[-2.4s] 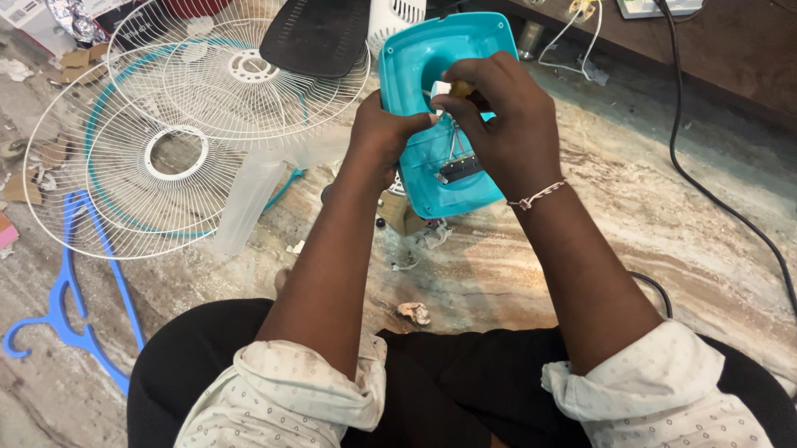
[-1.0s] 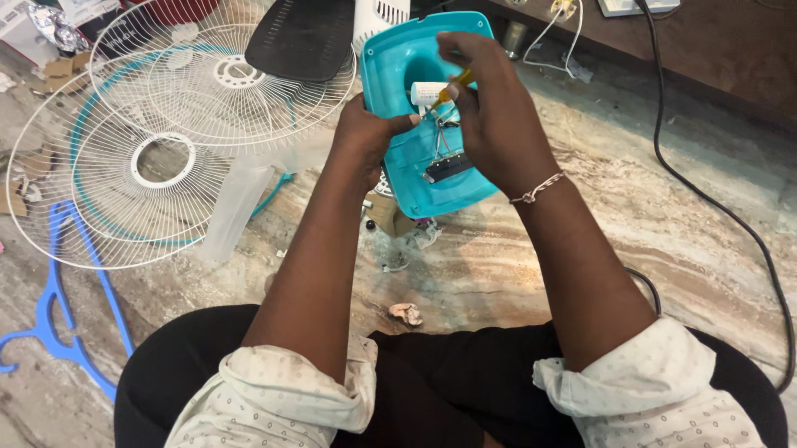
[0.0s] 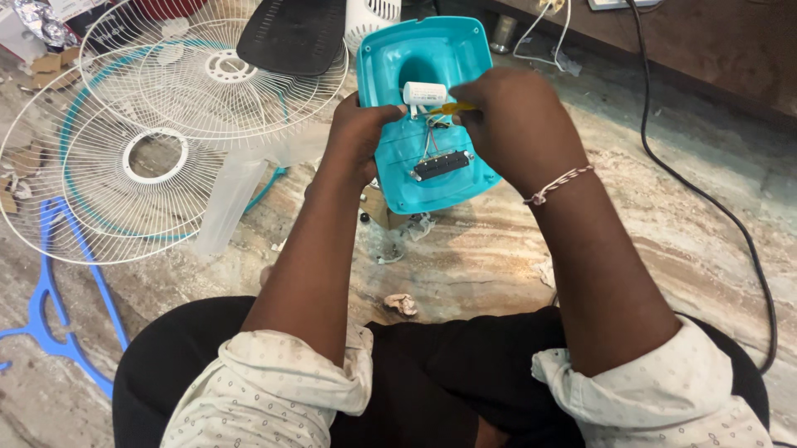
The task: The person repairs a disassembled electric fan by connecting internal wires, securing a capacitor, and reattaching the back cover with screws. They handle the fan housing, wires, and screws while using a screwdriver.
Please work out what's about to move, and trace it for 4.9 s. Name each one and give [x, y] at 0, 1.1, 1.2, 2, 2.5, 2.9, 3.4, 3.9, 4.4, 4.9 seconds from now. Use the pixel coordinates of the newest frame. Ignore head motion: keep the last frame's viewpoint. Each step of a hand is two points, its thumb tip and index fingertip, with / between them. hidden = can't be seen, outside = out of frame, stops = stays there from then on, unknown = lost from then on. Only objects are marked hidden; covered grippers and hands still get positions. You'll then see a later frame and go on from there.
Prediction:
teal fan base housing: [427, 115] [434, 139] [435, 140] [435, 147] [437, 141] [432, 141] [431, 142] [435, 143] [438, 143] [454, 143]
yellow-handled screwdriver: [448, 109] [454, 146] [454, 145] [446, 161] [447, 158] [440, 158] [442, 155] [447, 157] [447, 156] [529, 143]
left hand: [400, 111]/[396, 92] [417, 138]/[403, 112] [417, 138]/[402, 112] [408, 126]/[401, 127] [413, 122]/[398, 114] [406, 125]/[399, 119] [405, 127]/[399, 116] [408, 125]/[403, 117] [411, 123]/[404, 118] [448, 124]/[430, 121]
right hand: [462, 115]/[454, 92] [460, 156]/[458, 144] [461, 150]/[455, 140] [459, 167]/[458, 167] [451, 164]/[455, 152] [441, 160]/[447, 155] [452, 163]/[460, 151] [444, 164]/[453, 152] [445, 157]/[459, 165] [529, 139]/[526, 147]

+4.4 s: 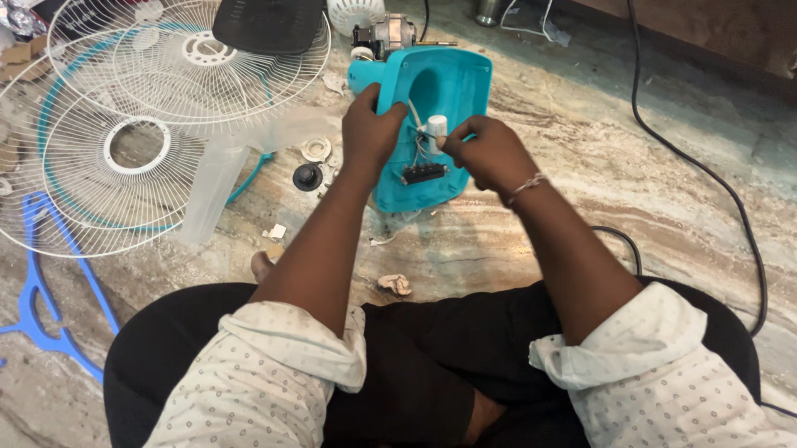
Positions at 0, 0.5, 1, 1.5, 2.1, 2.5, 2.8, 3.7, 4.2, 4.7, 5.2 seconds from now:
teal fan base housing: [431, 127] [448, 127] [453, 129] [453, 129] [447, 136] [427, 151] [430, 148] [478, 139] [509, 110] [516, 105] [484, 108]
yellow-handled screwdriver: [440, 139] [522, 125] [505, 157] hidden hidden hidden hidden [504, 191] stops
left hand: [404, 107]/[397, 102] [441, 107]/[422, 105] [438, 124]/[429, 114] [410, 112]/[413, 120] [344, 152]/[344, 141] [357, 164]/[346, 148] [379, 147]/[373, 132] [412, 128]/[417, 110] [362, 132]/[362, 124] [349, 141]/[350, 132] [352, 122]/[352, 115]
right hand: [438, 141]/[452, 149] [522, 120]/[520, 129] [508, 177]/[515, 154] [492, 170]/[507, 146] [496, 134]/[502, 118] [482, 131]/[485, 116] [482, 128]/[490, 113] [517, 114]/[518, 110] [550, 112]/[537, 112] [568, 118]/[563, 107] [536, 113]/[536, 111]

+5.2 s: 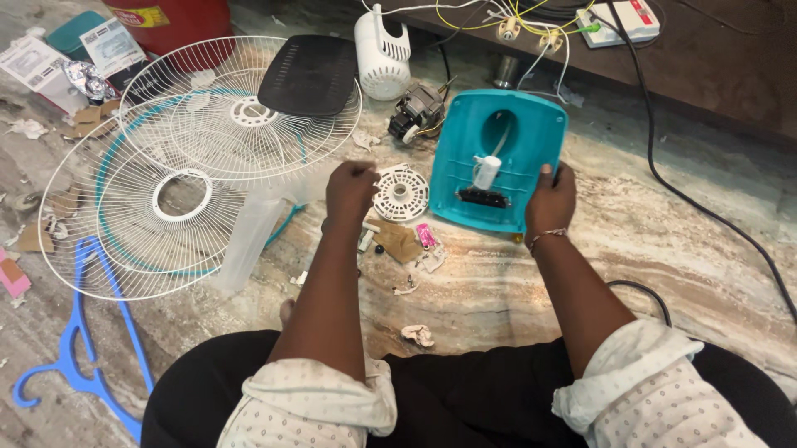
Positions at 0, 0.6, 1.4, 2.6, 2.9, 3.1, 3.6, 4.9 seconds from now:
teal fan base housing: [497, 161] [492, 159] [497, 156] [494, 155] [495, 157] [492, 159] [499, 197] [541, 145]
black plastic base cover: [308, 76] [308, 76] [307, 78] [299, 71] [307, 28] [312, 25] [448, 85] [524, 176]
left hand: [374, 173]/[373, 166] [357, 123]/[345, 105] [365, 136]/[343, 134] [366, 117]/[318, 97] [304, 47]/[311, 31] [313, 34]/[328, 20] [501, 151]/[497, 153] [470, 193]/[458, 176]
right hand: [547, 166]/[547, 164] [537, 157]/[574, 135] [492, 154]/[504, 122] [486, 158]/[491, 128] [482, 156]/[490, 126] [478, 149]/[486, 122] [553, 118]/[517, 109] [566, 198]/[554, 210]

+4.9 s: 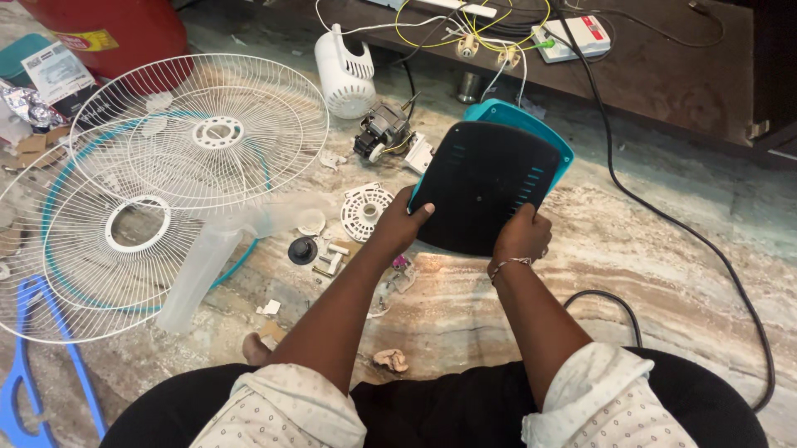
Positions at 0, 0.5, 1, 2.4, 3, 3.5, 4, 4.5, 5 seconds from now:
teal fan base housing: [501, 156] [485, 164] [470, 155] [433, 129] [439, 127] [431, 130] [444, 149] [436, 155] [428, 158]
black plastic base cover: [486, 187] [480, 175] [461, 166] [436, 136] [442, 131] [433, 133] [443, 159] [437, 162] [428, 163]
left hand: [433, 206]/[422, 188] [423, 191]/[417, 194] [410, 175]/[404, 172] [382, 152]/[376, 145] [393, 159]/[385, 152] [394, 165]/[384, 154] [399, 189]/[395, 179] [389, 182]/[381, 176] [371, 169]/[377, 172]
right hand: [527, 207]/[517, 219] [511, 200]/[505, 222] [493, 189]/[506, 186] [480, 165]/[493, 161] [479, 165]/[503, 151] [477, 160]/[498, 137] [511, 140]/[520, 118] [511, 142]/[514, 124] [497, 143]/[506, 127]

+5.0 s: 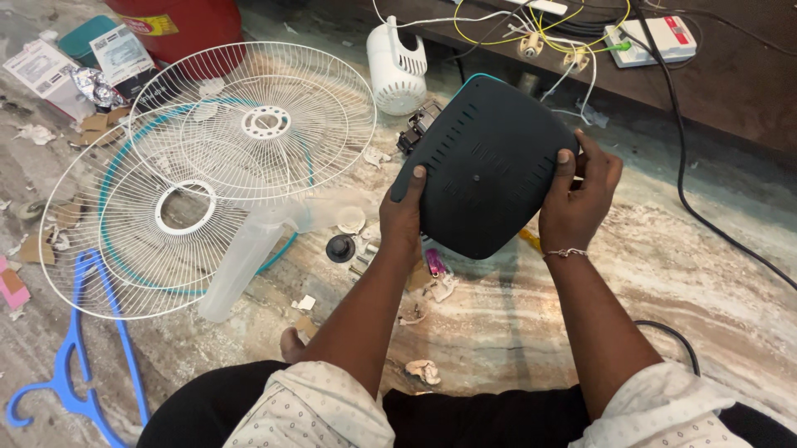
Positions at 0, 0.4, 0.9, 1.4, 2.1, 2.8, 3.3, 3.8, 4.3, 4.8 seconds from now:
teal fan base housing: [481, 162] [478, 167] [476, 172] [484, 171] [490, 176] [492, 174] [518, 173] [516, 166] [510, 167] [493, 161]
black plastic base cover: [481, 167] [477, 171] [475, 173] [484, 174] [490, 205] [493, 198] [519, 180] [514, 169] [509, 173] [493, 165]
left hand: [419, 170]/[422, 172] [410, 167]/[414, 178] [409, 165]/[417, 182] [423, 167]/[420, 166] [446, 187]/[435, 182] [451, 193]/[438, 170] [473, 152]/[458, 145] [461, 155]/[445, 135] [458, 164]/[445, 133] [437, 161]/[425, 137]
right hand: [562, 149]/[574, 132] [557, 151]/[569, 144] [563, 148]/[569, 143] [575, 152]/[571, 137] [529, 158]/[542, 143] [549, 148]/[558, 129] [597, 120]/[597, 112] [597, 118]/[598, 115] [585, 130]/[626, 107] [470, 200]/[464, 188]

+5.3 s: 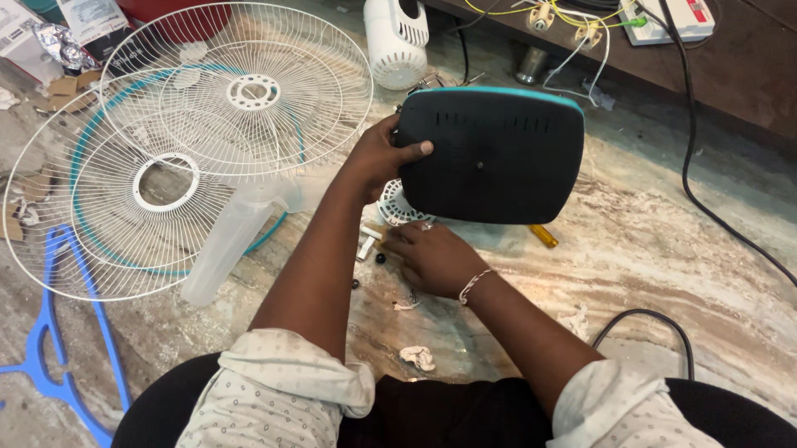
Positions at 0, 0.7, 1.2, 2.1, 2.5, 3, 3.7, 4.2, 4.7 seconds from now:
teal fan base housing: [491, 149] [487, 153] [485, 147] [529, 152] stops
black plastic base cover: [489, 157] [485, 159] [483, 154] [527, 183] stops
left hand: [430, 149]/[422, 116] [425, 152]/[419, 120] [422, 150]/[414, 120] [458, 180]/[451, 142] [452, 191]/[438, 160] [344, 254]/[339, 246] [338, 263]/[337, 250] [374, 238]/[364, 228] [380, 222]/[378, 218]
right hand: [404, 266]/[387, 247] [358, 287]/[337, 270] [359, 300]/[355, 295] [464, 184]/[459, 169] [467, 192]/[462, 180] [452, 227]/[443, 218] [453, 234]/[444, 225] [454, 231]/[445, 221] [452, 231]/[448, 219]

